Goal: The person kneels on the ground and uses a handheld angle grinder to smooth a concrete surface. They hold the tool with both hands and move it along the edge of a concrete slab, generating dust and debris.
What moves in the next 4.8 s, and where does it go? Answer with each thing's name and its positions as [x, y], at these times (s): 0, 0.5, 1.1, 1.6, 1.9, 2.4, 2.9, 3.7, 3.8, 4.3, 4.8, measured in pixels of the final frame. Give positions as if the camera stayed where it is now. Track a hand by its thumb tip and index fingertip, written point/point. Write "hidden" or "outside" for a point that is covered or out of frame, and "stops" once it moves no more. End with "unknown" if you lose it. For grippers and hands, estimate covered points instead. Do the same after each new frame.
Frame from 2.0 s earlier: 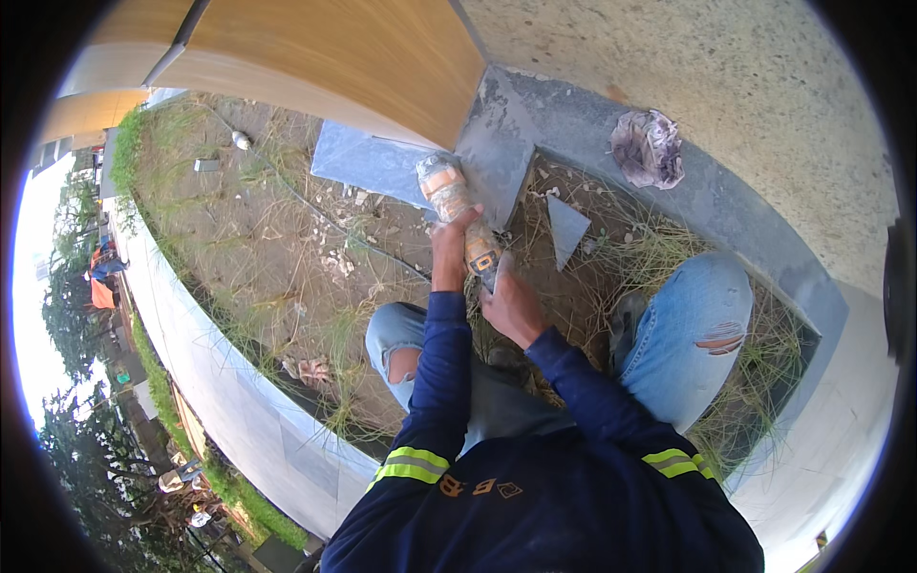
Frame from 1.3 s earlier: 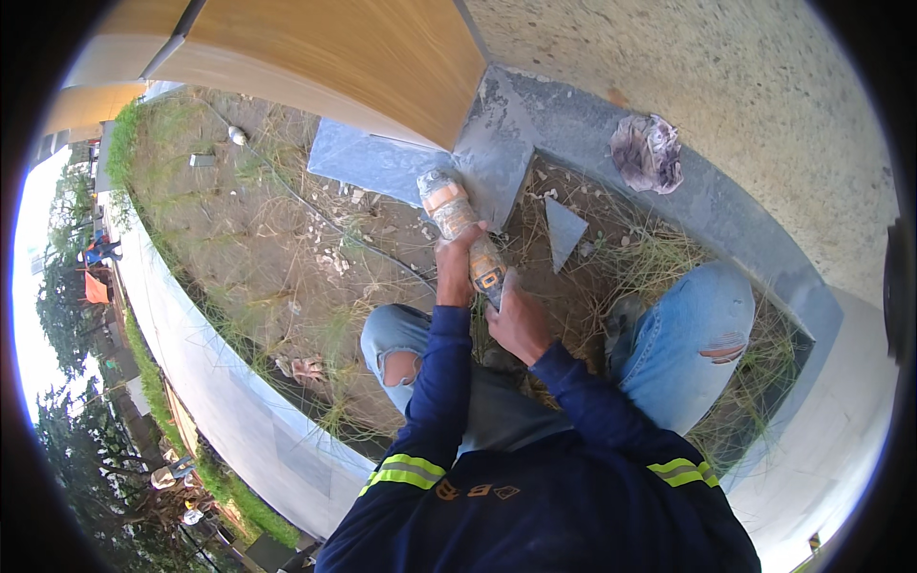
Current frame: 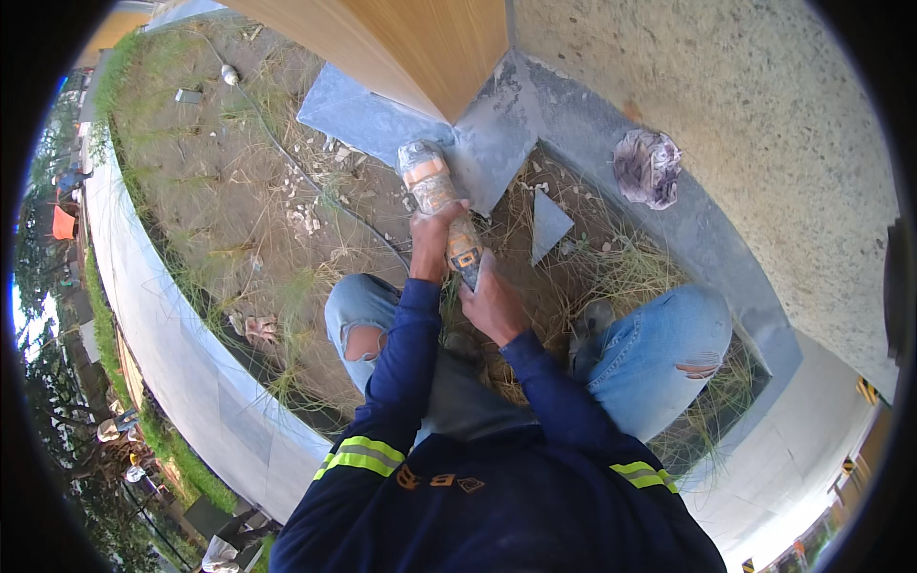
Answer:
dusty orange angle grinder: [443, 209] [444, 199] [454, 219] [489, 200] [486, 198] [493, 202] [482, 198] [486, 205] [484, 201] [447, 198] [435, 202]
left hand: [463, 202]/[458, 201] [463, 193]/[457, 190] [473, 214]/[468, 213] [506, 205]/[503, 199] [502, 198]/[503, 193] [506, 206]/[506, 201] [499, 202]/[495, 198] [499, 208]/[497, 202] [499, 205]/[496, 199] [463, 199]/[460, 193] [453, 203]/[448, 196]
right hand: [462, 285]/[487, 250] [460, 274]/[484, 242] [479, 296]/[501, 259] [509, 286]/[539, 253] [504, 277]/[526, 251] [504, 285]/[536, 259] [491, 280]/[519, 253] [495, 287]/[522, 262] [492, 283]/[519, 258] [465, 277]/[491, 248] [455, 282]/[480, 245]

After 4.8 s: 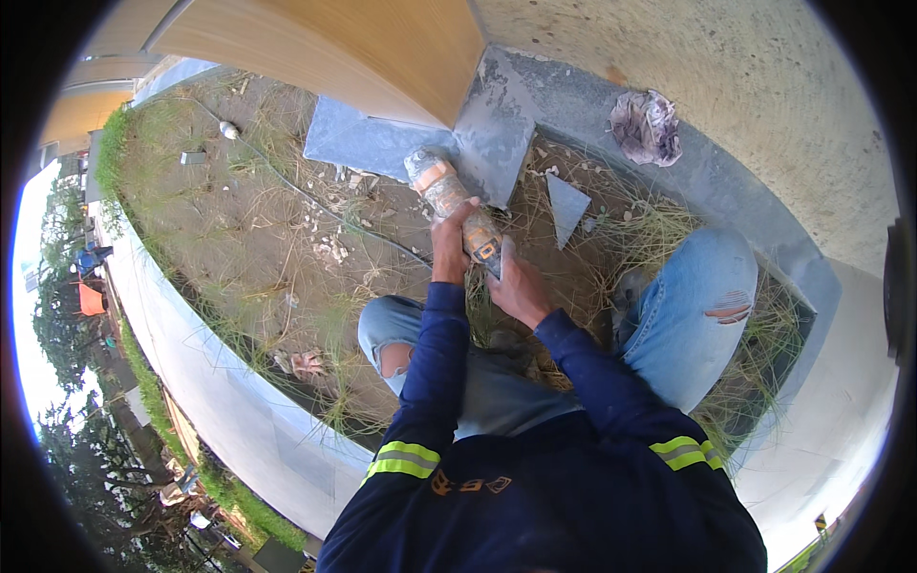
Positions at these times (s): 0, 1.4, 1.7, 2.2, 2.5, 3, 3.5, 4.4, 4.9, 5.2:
dusty orange angle grinder: [454, 205] [457, 205] [453, 196] [450, 207] [450, 210] [462, 208] [458, 197] [463, 191] [460, 210] [474, 205]
left hand: [471, 202]/[466, 197] [471, 197]/[465, 196] [471, 193]/[464, 191] [469, 200]/[464, 198] [470, 203]/[465, 202] [480, 203]/[473, 200] [478, 191]/[472, 190] [480, 187]/[475, 188] [477, 201]/[472, 201] [493, 203]/[487, 199]
right hand: [489, 278]/[507, 237] [490, 281]/[508, 241] [488, 271]/[505, 233] [487, 277]/[504, 238] [491, 281]/[507, 243] [500, 282]/[514, 241] [496, 274]/[511, 232] [498, 268]/[513, 233] [503, 276]/[515, 235] [514, 282]/[528, 240]

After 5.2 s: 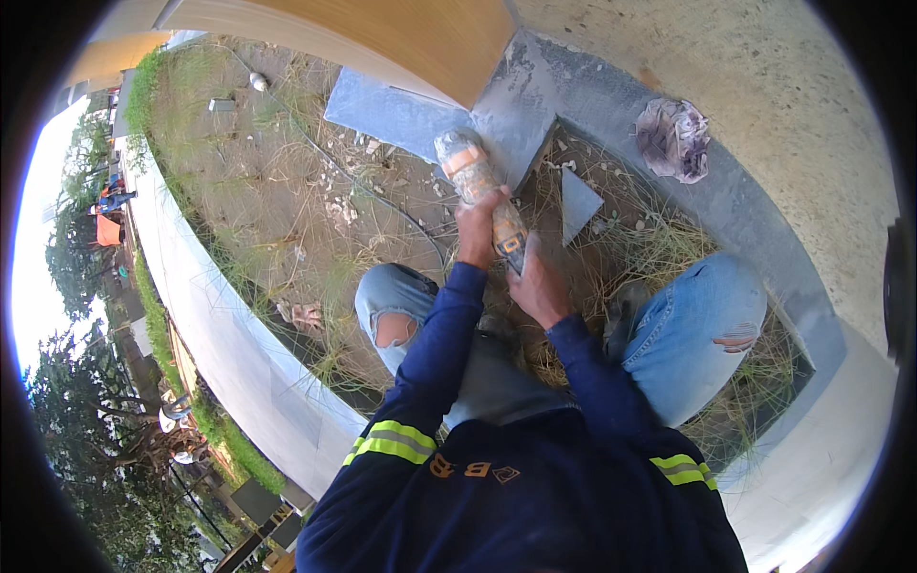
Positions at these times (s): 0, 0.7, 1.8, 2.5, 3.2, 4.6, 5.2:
dusty orange angle grinder: [481, 191] [480, 187] [469, 199] [453, 191] [451, 179] [567, 261] [564, 297]
left hand: [499, 192]/[496, 187] [497, 190]/[491, 186] [487, 191]/[483, 187] [468, 181]/[466, 182] [465, 172]/[465, 171] [597, 335]/[554, 311] [592, 448]/[513, 358]
right hand: [509, 273]/[530, 234] [504, 271]/[524, 233] [499, 271]/[520, 233] [489, 262]/[506, 225] [486, 254]/[506, 214] [547, 310]/[566, 283] [551, 293]/[564, 274]

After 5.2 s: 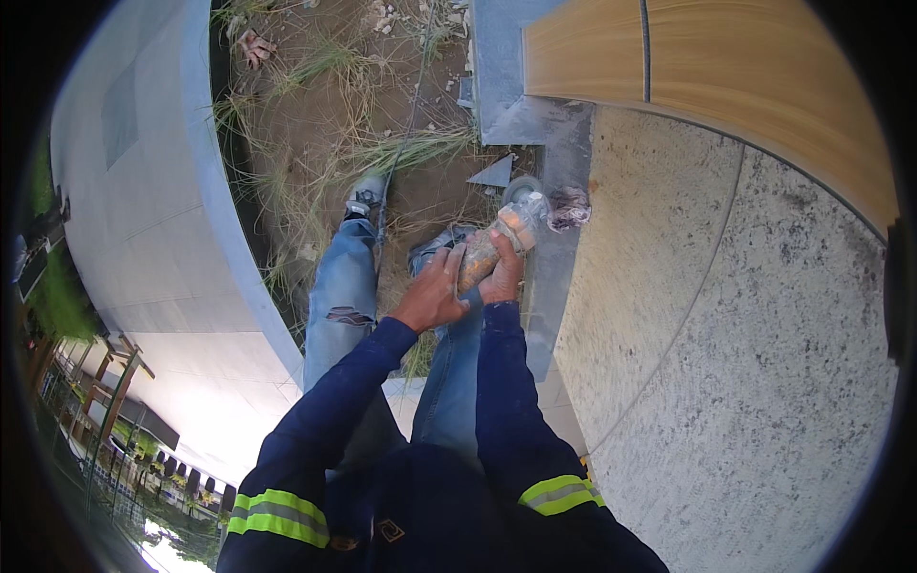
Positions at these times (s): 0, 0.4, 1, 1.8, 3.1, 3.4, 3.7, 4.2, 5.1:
dusty orange angle grinder: [497, 241] [474, 208] [464, 166] [472, 149] [488, 153] [489, 153] [492, 153] [495, 142] [496, 137]
left hand: [467, 301]/[460, 243] [422, 247]/[420, 221] [395, 180]/[391, 179] [399, 174]/[393, 174] [408, 214]/[409, 202] stops
right hand: [493, 234]/[495, 226] [487, 182]/[491, 184] [464, 150]/[473, 153] [468, 134]/[478, 139] [483, 139]/[492, 143] [485, 136]/[494, 139] [490, 135]/[497, 139] [491, 126]/[499, 130] [491, 123]/[500, 127]

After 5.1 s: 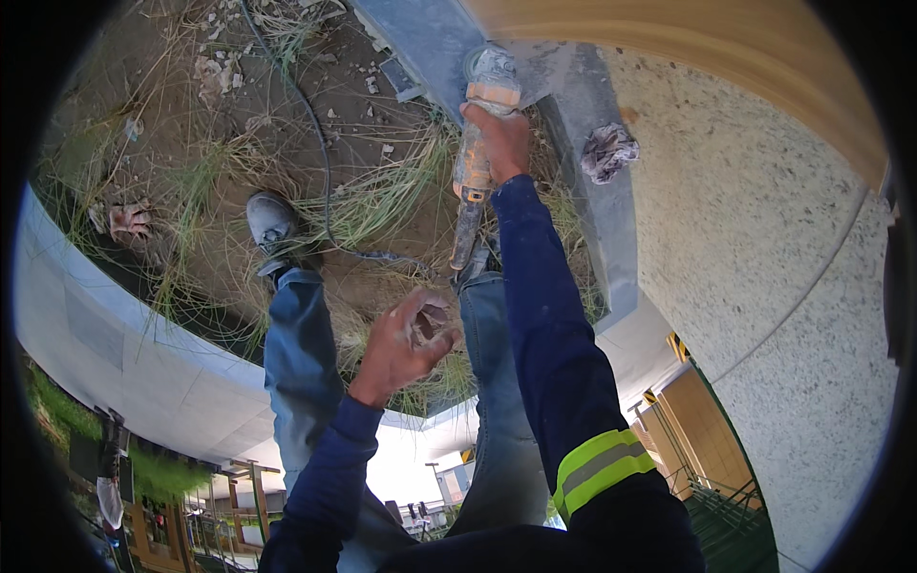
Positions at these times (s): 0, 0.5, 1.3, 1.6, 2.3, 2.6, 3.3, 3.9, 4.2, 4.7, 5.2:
dusty orange angle grinder: [483, 123] [486, 132] [446, 126] [454, 145] [434, 117] [409, 131] [429, 150] [429, 140] [456, 130] [453, 143] [440, 144]
left hand: [453, 338]/[443, 305] [453, 337]/[443, 303] [435, 317]/[421, 295] [423, 315]/[410, 294] [402, 312]/[390, 291] [400, 309]/[386, 288] [398, 308]/[384, 288] [404, 308]/[390, 286] stops
right hand: [466, 111]/[478, 104] [470, 113]/[480, 105] [428, 112]/[439, 106] [436, 126]/[445, 119] [418, 97]/[426, 91] [391, 115]/[404, 109] [412, 130]/[421, 127] [410, 124]/[421, 118] [441, 109]/[451, 104] [438, 124]/[446, 119] [423, 127]/[435, 120]

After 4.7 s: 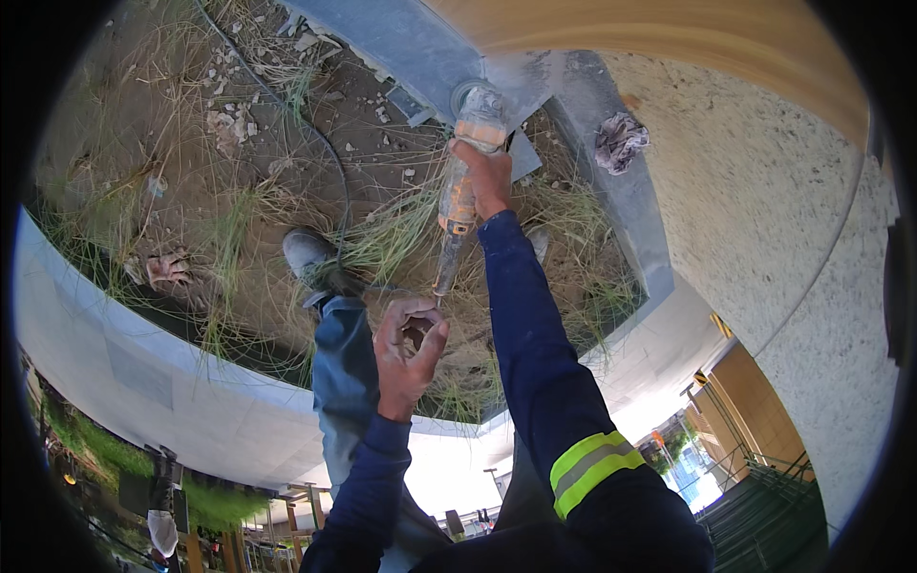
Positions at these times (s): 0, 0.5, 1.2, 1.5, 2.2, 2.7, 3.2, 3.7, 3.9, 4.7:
dusty orange angle grinder: [470, 159] [458, 161] [466, 188] [480, 184] [472, 173] [504, 172] [507, 202] [505, 206] [518, 194] [502, 203]
left hand: [443, 324]/[429, 307] [449, 321]/[433, 302] [442, 323]/[425, 306] [449, 324]/[433, 306] [460, 327]/[449, 309] [460, 329]/[444, 308] [509, 279]/[475, 240] [523, 257]/[482, 234] [533, 243]/[495, 220] [523, 251]/[485, 230]
right hand: [452, 143]/[459, 136] [439, 148]/[449, 139] [449, 174]/[458, 168] [459, 175]/[470, 167] [452, 164]/[461, 155] [492, 155]/[501, 146] [489, 190]/[497, 179] [487, 203]/[492, 194] [501, 189]/[505, 180] [488, 204]/[495, 194]

